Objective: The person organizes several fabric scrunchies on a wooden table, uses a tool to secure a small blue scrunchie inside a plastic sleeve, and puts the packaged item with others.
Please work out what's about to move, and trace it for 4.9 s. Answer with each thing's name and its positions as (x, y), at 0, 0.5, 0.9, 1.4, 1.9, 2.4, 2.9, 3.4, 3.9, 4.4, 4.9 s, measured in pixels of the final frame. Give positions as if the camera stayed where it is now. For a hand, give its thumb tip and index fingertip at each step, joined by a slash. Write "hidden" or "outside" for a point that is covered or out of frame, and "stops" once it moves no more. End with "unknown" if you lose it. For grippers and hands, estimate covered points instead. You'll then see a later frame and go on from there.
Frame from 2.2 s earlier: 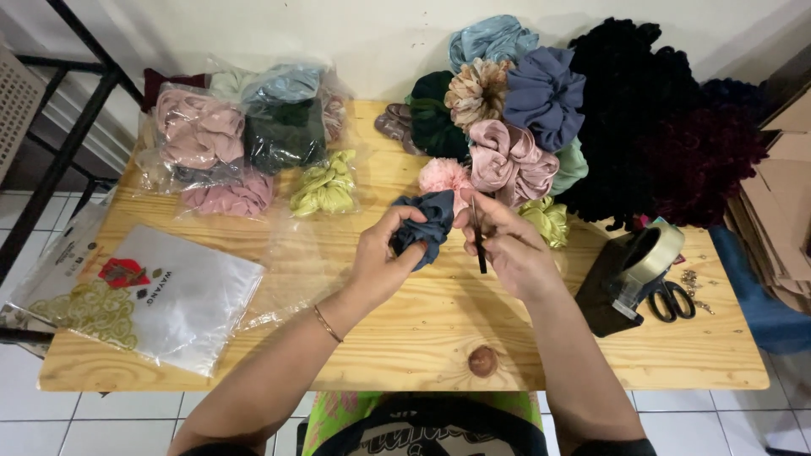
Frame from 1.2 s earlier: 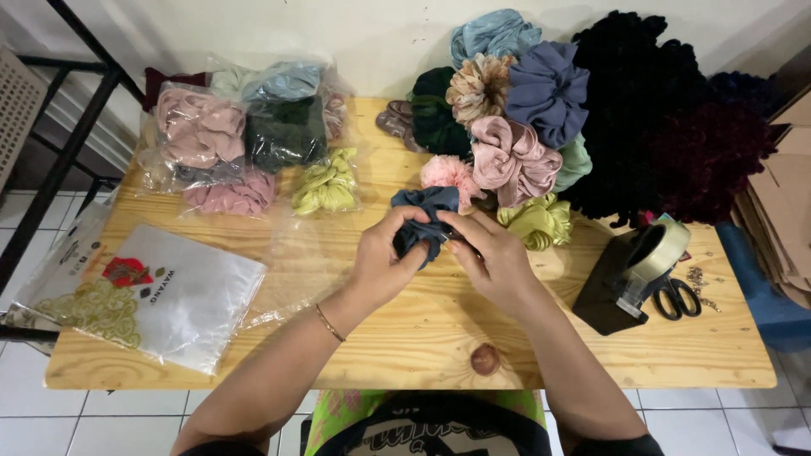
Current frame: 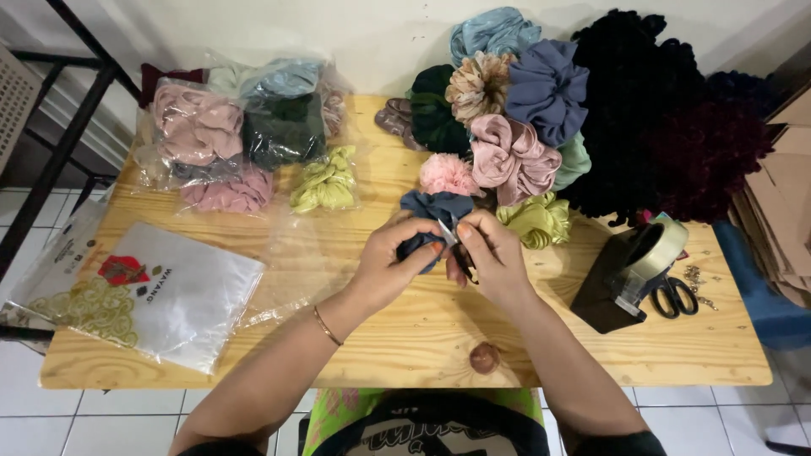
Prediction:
dark slate-blue scrunchie: (431, 222) (426, 220) (421, 216) (423, 217) (426, 218) (421, 222) (424, 221) (428, 221) (427, 238) (425, 232) (423, 231)
small black thread snips: (457, 251) (448, 255) (461, 249) (470, 250) (465, 252) (472, 224) (468, 246) (466, 249) (473, 247) stops
left hand: (438, 246)/(441, 234) (436, 242)/(429, 239) (424, 220)/(426, 213) (424, 239)/(431, 210) (429, 241)/(435, 213) (427, 242)/(430, 211) (428, 241)/(432, 208) (434, 245)/(435, 213) (432, 250)/(425, 214) (431, 234)/(426, 214) (424, 222)/(427, 217)
right hand: (464, 226)/(453, 239) (453, 232)/(445, 245) (463, 224)/(434, 222) (451, 241)/(440, 229) (451, 242)/(437, 225) (468, 230)/(452, 225) (452, 242)/(442, 226) (452, 239)/(439, 227) (453, 243)/(441, 222) (466, 235)/(446, 219) (464, 246)/(444, 229)

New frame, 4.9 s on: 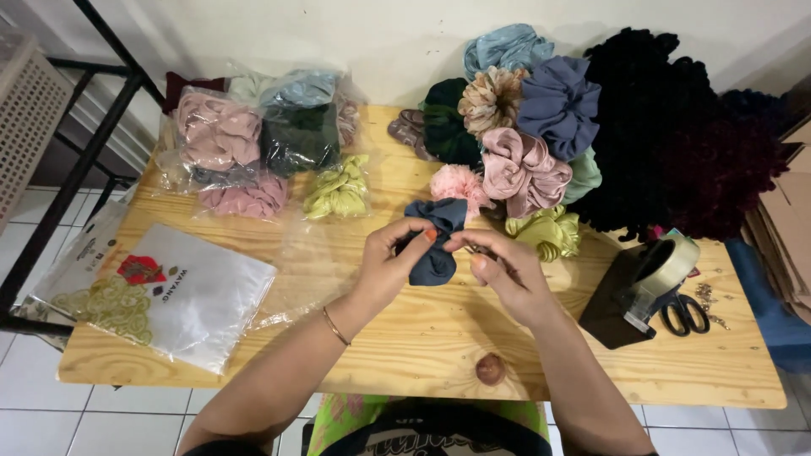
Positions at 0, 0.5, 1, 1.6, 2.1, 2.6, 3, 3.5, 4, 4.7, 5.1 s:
small black thread snips: (487, 256) (478, 257) (462, 262) (476, 253) (473, 256) (484, 257) (461, 267) (474, 257) (476, 252) (455, 264) (464, 261)
left hand: (434, 232)/(438, 226) (437, 246)/(440, 218) (437, 252)/(442, 220) (435, 245)/(435, 212) (440, 251)/(439, 214) (438, 249)/(439, 216) (446, 255)/(447, 220) (443, 243)/(445, 221) (447, 254)/(447, 223) stops
right hand: (473, 256)/(454, 240) (460, 255)/(452, 232) (447, 262)/(440, 242) (458, 248)/(448, 226) (456, 252)/(448, 237) (465, 252)/(460, 230) (451, 260)/(441, 248) (458, 254)/(452, 233) (459, 248)/(451, 226) (442, 263)/(439, 242) (454, 258)/(442, 247)

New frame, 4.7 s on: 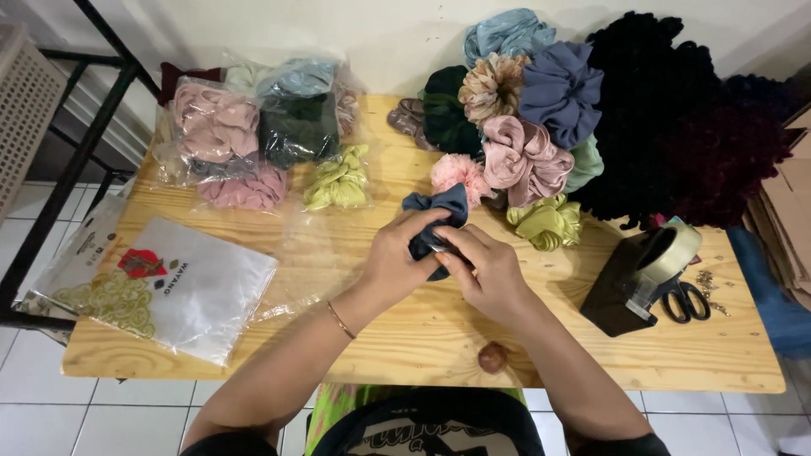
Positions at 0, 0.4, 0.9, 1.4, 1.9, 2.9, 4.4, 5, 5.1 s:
dark slate-blue scrunchie: (435, 224) (433, 228) (434, 233) (434, 235) (437, 249) (429, 219) stops
small black thread snips: (455, 253) (464, 251) (469, 248) (490, 236) (483, 242) (478, 251) (471, 252) (456, 252) (462, 245)
left hand: (446, 252)/(447, 214) (443, 246)/(446, 207) (445, 248)/(445, 209) (444, 249)/(432, 197) (452, 253)/(439, 232) (436, 239)/(438, 216) (440, 247)/(444, 215) stops
right hand: (442, 253)/(439, 231) (454, 248)/(443, 237) (457, 244)/(448, 232) (477, 234)/(469, 220) (461, 237)/(464, 215) (463, 251)/(456, 228) (453, 251)/(450, 231) (445, 250)/(443, 236) (451, 246)/(448, 227)

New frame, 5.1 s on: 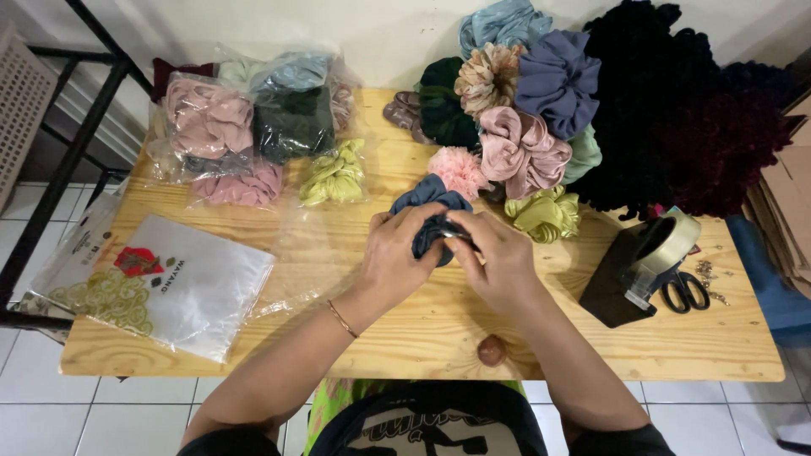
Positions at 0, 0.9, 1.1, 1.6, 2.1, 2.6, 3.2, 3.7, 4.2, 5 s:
dark slate-blue scrunchie: (431, 213) (430, 214) (433, 214) (434, 215) (440, 219) (435, 223) (435, 228) (437, 231) (440, 231) (442, 242)
small black thread snips: (461, 237) (467, 235) (462, 242) (471, 236) (496, 227) (462, 267) (471, 260) (488, 236) (475, 244) (507, 227)
left hand: (441, 243)/(446, 210) (440, 243)/(444, 201) (442, 243)/(436, 189) (442, 245)/(438, 190) (437, 242)/(443, 199) (434, 227)/(434, 203) (437, 225)/(431, 231) (437, 231)/(423, 224) (440, 238)/(427, 189) (442, 246)/(432, 234)
right hand: (450, 238)/(446, 220) (452, 235)/(453, 215) (448, 239)/(447, 220) (457, 232)/(455, 213) (481, 217)/(476, 204) (437, 268)/(432, 248) (450, 265)/(437, 249) (469, 229)/(463, 212) (459, 242)/(454, 230) (487, 214)/(478, 200)

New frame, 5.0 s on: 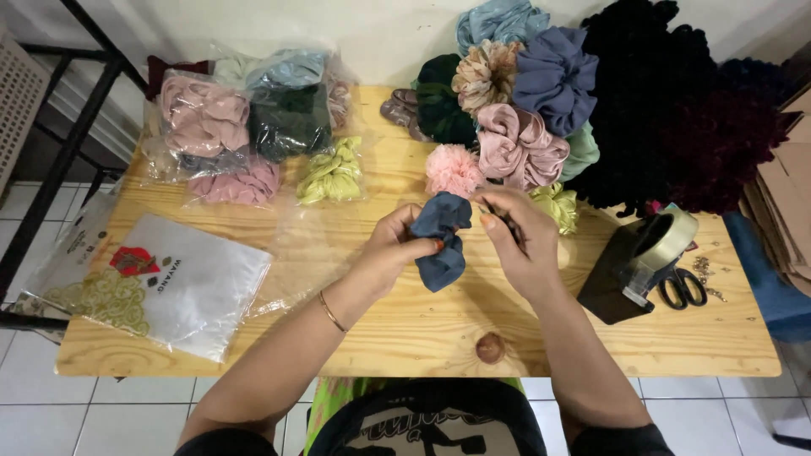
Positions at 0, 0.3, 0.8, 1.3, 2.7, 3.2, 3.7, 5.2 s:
dark slate-blue scrunchie: (440, 239) (436, 238) (437, 235) (431, 236) (433, 233) (431, 235) (433, 224) (438, 214)
small black thread snips: (506, 223) (491, 241) (503, 233) (481, 246) (494, 224) (488, 232) (473, 237) (483, 233)
left hand: (441, 243)/(430, 231) (412, 202)/(414, 236) (442, 239)/(413, 247) (441, 241)/(449, 204) (435, 244)/(433, 213) (436, 235)/(430, 226) (434, 240)/(443, 189) (447, 240)/(452, 210)
right hand: (486, 210)/(476, 196) (464, 238)/(451, 226) (480, 234)/(471, 217) (461, 244)/(453, 225) (472, 217)/(470, 202) (464, 227)/(457, 209) (457, 232)/(448, 222) (466, 229)/(457, 213)

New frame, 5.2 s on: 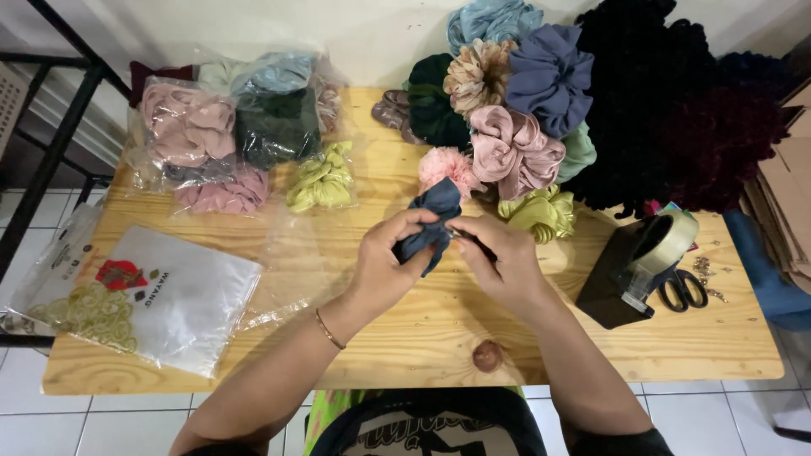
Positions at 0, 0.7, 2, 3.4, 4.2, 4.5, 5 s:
dark slate-blue scrunchie: (428, 224) (427, 220) (432, 223) (441, 238) (426, 236) (433, 238) (423, 228)
small black thread snips: (475, 243) (491, 235) (508, 226) (505, 234) (501, 252) (510, 244) (474, 246)
left hand: (439, 250)/(442, 220) (433, 245)/(439, 208) (423, 251)/(423, 247) (439, 257)/(415, 262) (430, 244)/(419, 181) (424, 248)/(430, 250) (429, 243)/(401, 269)
right hand: (457, 240)/(447, 224) (471, 234)/(460, 218) (494, 222)/(478, 208) (490, 228)/(468, 212) (472, 248)/(459, 230) (486, 239)/(469, 221) (453, 237)/(441, 228)

